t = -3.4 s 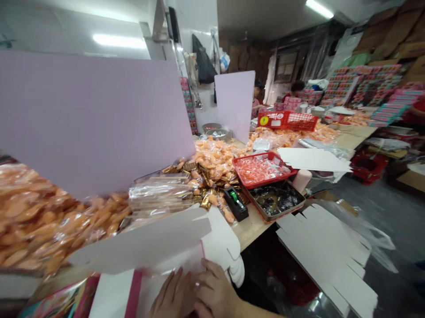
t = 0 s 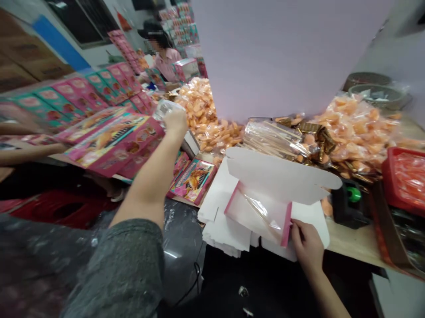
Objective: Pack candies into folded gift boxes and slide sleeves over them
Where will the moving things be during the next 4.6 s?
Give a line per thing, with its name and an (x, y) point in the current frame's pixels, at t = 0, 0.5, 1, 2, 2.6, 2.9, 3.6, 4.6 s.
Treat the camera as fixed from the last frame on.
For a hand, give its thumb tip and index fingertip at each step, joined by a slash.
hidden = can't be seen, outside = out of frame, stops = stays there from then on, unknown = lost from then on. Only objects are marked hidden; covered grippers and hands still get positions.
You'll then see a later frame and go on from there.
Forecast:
small foil tray: (166, 112) (205, 160) (251, 215) (246, 210) (246, 210) (249, 209) stops
right hand: (292, 226)/(289, 221) (309, 224)/(306, 214) (286, 226)/(286, 205) (302, 224)/(298, 216) unknown

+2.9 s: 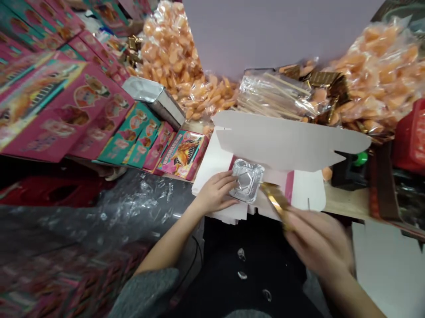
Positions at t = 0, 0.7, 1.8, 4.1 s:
small dark sauce packet: hidden hidden outside (250, 172)
left hand: (239, 204)/(240, 185) (252, 207)/(254, 186) (248, 185)/(252, 182) (252, 207)/(251, 180)

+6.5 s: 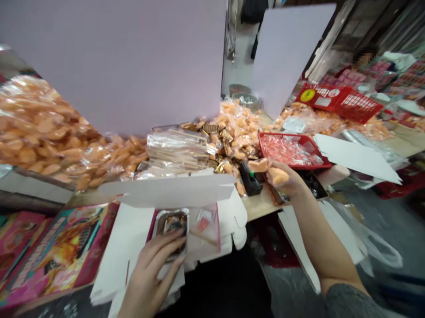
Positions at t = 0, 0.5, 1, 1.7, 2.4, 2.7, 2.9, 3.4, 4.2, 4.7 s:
wrapped orange candy: (259, 165) (198, 226) stops
wrapped orange candy: (278, 177) (249, 244) (218, 258) (206, 247) (205, 237) (204, 240) (204, 238) (206, 245) (202, 235) hidden
wrapped orange candy: hidden hidden hidden hidden hidden hidden hidden hidden (143, 242) (172, 231)
left hand: (182, 256)/(187, 236) (192, 237)/(197, 222) (216, 268)/(213, 235) (175, 266)/(174, 245) (174, 260)/(175, 237) (177, 247)/(180, 231) (177, 247)/(181, 231) (112, 200)/(120, 194) (128, 246)/(138, 231) (169, 241)/(177, 228)
right hand: (266, 160)/(265, 168) (248, 229)/(243, 218) (227, 239)/(224, 226) (207, 223)/(210, 215) (206, 251)/(204, 240) (205, 236)/(200, 225) (207, 232)/(200, 229) (215, 230)/(207, 227) (199, 235)/(196, 217) unknown

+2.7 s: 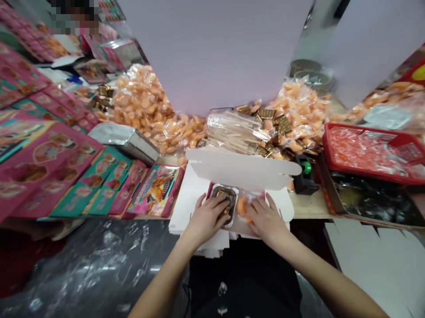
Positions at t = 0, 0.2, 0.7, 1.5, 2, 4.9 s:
wrapped orange candy: hidden hidden hidden (209, 201) (225, 200) (229, 199)
left hand: (228, 214)/(231, 202) (228, 214)/(231, 202) (187, 163)/(191, 160) (200, 200)/(205, 192) (222, 207)/(229, 199) (232, 205)/(225, 188)
right hand: (250, 214)/(246, 203) (253, 211)/(247, 207) (261, 212)/(254, 207) (246, 211)/(245, 196) unknown

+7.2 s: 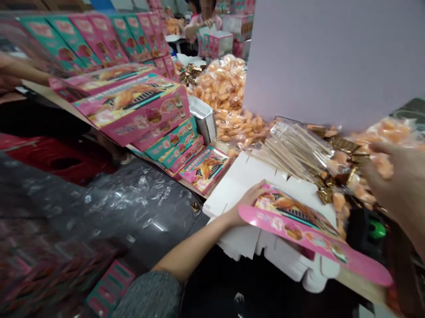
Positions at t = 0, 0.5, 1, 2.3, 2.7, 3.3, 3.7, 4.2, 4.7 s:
pink folding gift box: (296, 225) (285, 206) (294, 217) (307, 218) (301, 222) (291, 215) (292, 215) (296, 218) (295, 221)
left hand: (270, 222)/(271, 191) (270, 222)/(272, 191) (269, 214)/(272, 190) (270, 213)/(278, 190) (273, 221)/(276, 188) (268, 211)/(267, 185) (269, 212)/(266, 187) (261, 180)/(266, 178) (266, 202)/(273, 178)
right hand: (354, 160)/(364, 146) (251, 117)/(253, 120) unknown

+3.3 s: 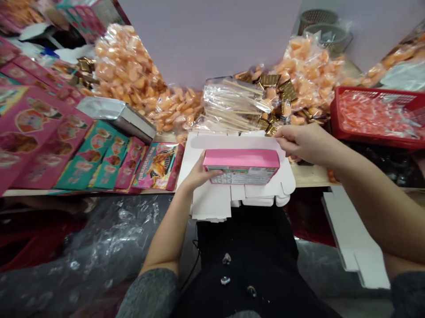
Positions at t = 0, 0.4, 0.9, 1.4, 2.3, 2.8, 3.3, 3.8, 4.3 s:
pink folding gift box: (241, 165) (242, 164) (242, 166) (242, 168) (238, 168) (236, 169) (233, 170) (241, 161) (240, 158)
left hand: (222, 173)/(216, 152) (224, 173)/(216, 154) (199, 151)/(206, 147) (213, 167)/(210, 144) (210, 186)/(201, 161) (205, 185)/(201, 172) (224, 189)/(213, 170) (241, 168)/(260, 149) (243, 167)/(257, 150)
right hand: (280, 145)/(274, 148) (277, 152)/(276, 151) (266, 172)/(272, 155) (266, 172)/(270, 156) (265, 170)/(268, 157) (262, 170)/(264, 157) (263, 163)/(265, 159) (324, 146)/(323, 151) (322, 154)/(318, 163)

